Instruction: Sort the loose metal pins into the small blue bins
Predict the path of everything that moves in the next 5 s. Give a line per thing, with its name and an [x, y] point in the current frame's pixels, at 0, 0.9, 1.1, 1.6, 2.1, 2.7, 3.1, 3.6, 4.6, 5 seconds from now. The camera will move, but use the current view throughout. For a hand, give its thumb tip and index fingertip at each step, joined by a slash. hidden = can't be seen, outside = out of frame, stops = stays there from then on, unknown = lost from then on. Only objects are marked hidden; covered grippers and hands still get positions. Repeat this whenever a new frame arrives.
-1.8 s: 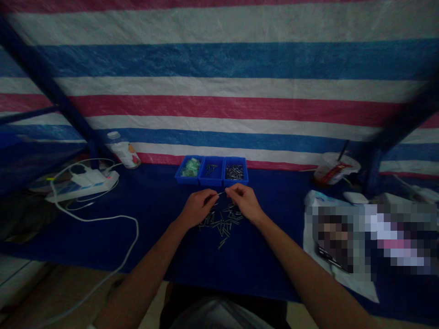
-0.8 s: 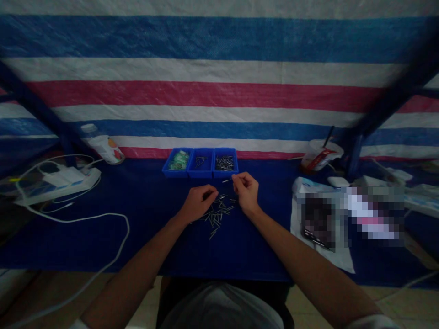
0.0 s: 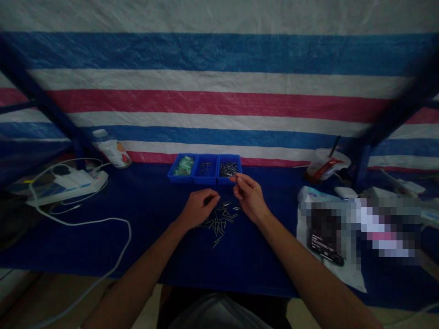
thin metal pin: hidden hidden hidden [231, 204] [227, 196] [232, 192] hidden hidden hidden hidden
left hand: [219, 197]/[220, 201] [195, 182]/[195, 184] [196, 183]/[196, 186] [200, 185]/[200, 189] [203, 188]/[203, 190] [202, 189]/[203, 191] [203, 189]/[203, 191] [182, 233]/[188, 223] unknown
right hand: [237, 178]/[234, 176] [231, 182]/[230, 186] [237, 200]/[235, 200] [238, 205]/[233, 205] [227, 190]/[226, 185] [232, 180]/[238, 190] [232, 194]/[231, 194] [233, 205]/[230, 203] [235, 202]/[232, 201] [233, 200]/[228, 200]

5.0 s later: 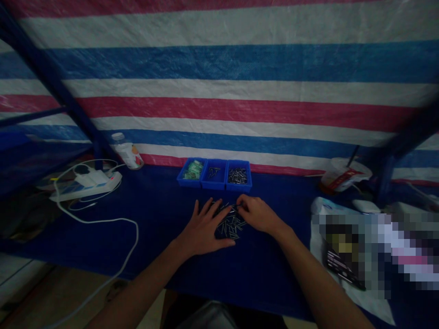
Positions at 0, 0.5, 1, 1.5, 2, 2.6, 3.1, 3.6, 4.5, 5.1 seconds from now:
thin metal pin: hidden hidden hidden hidden hidden hidden [230, 204] [229, 202] [211, 190] [224, 184]
left hand: [234, 245]/[232, 207] [216, 207]/[219, 198] [222, 212]/[222, 199] [223, 216]/[223, 204] [222, 215]/[223, 205] [229, 201]/[230, 192] [227, 206]/[229, 205] [227, 204]/[228, 205] [209, 190]/[211, 196] [201, 186]/[203, 194]
right hand: [242, 207]/[237, 207] [238, 206]/[233, 205] [236, 205]/[231, 206] [236, 207]/[234, 208] [237, 206]/[235, 208] [239, 201]/[236, 203] [236, 202]/[230, 204] [234, 202]/[228, 199] [217, 194]/[210, 188] [228, 180]/[224, 184]

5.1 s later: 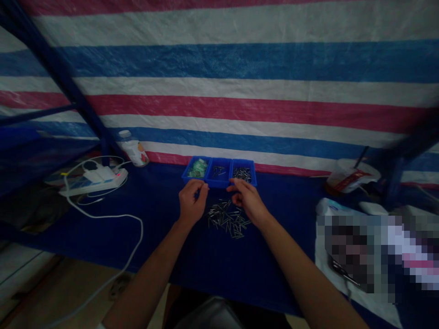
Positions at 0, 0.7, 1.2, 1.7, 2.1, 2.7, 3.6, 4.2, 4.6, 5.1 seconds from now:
left hand: [206, 184]/[208, 192] [222, 197]/[224, 195] [225, 195]/[225, 200] [222, 193]/[223, 185] [202, 179]/[205, 178] [208, 198]/[210, 194] [211, 177]/[212, 176] [218, 190]/[220, 191] stops
right hand: [233, 178]/[229, 182] [239, 201]/[231, 198] [228, 196]/[226, 188] [229, 187]/[232, 195] [230, 184]/[233, 196] [233, 190]/[231, 191] [233, 218]/[234, 218] [232, 212]/[227, 212] [228, 201]/[223, 199] [232, 185]/[233, 195]

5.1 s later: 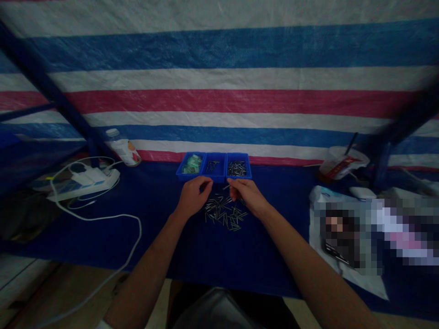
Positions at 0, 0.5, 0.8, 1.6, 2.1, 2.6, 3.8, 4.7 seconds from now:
thin metal pin: hidden hidden hidden [235, 180] [239, 173] [244, 170] hidden hidden
right hand: [226, 179]/[228, 189] [229, 200]/[222, 199] [230, 200]/[221, 201] [233, 180]/[232, 175] [239, 171]/[243, 164] [245, 166]/[244, 173] [230, 201]/[221, 201] [235, 174]/[234, 171]

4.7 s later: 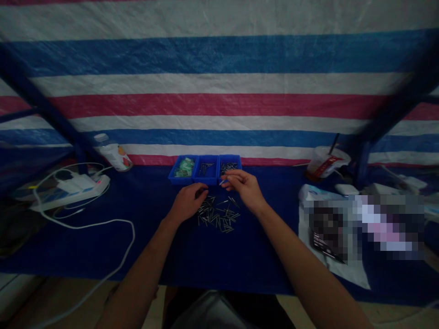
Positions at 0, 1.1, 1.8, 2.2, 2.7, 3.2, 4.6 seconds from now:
thin metal pin: hidden hidden hidden hidden [214, 198] [233, 177] hidden
right hand: [226, 177]/[225, 174] [218, 207]/[216, 206] [225, 205]/[215, 204] [225, 206]/[216, 204] [218, 194]/[211, 197] [236, 173]/[238, 181] [235, 203]/[231, 198]

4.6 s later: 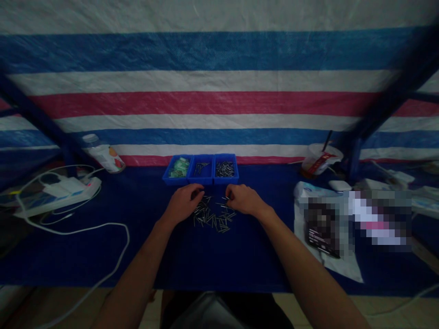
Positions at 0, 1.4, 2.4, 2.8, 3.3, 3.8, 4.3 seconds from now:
thin metal pin: [225, 198] [212, 192] [219, 190] hidden hidden hidden hidden
left hand: [204, 191]/[205, 188] [208, 193]/[209, 194] [202, 187]/[202, 189] [203, 188]/[203, 188] [204, 189]/[204, 190] [211, 196]/[211, 191] [211, 196]/[214, 196]
right hand: [231, 201]/[227, 197] [214, 186]/[221, 199] [221, 179]/[225, 191] [225, 188]/[226, 190] [224, 199]/[226, 198] [218, 197]/[219, 196] [215, 198]/[215, 198]

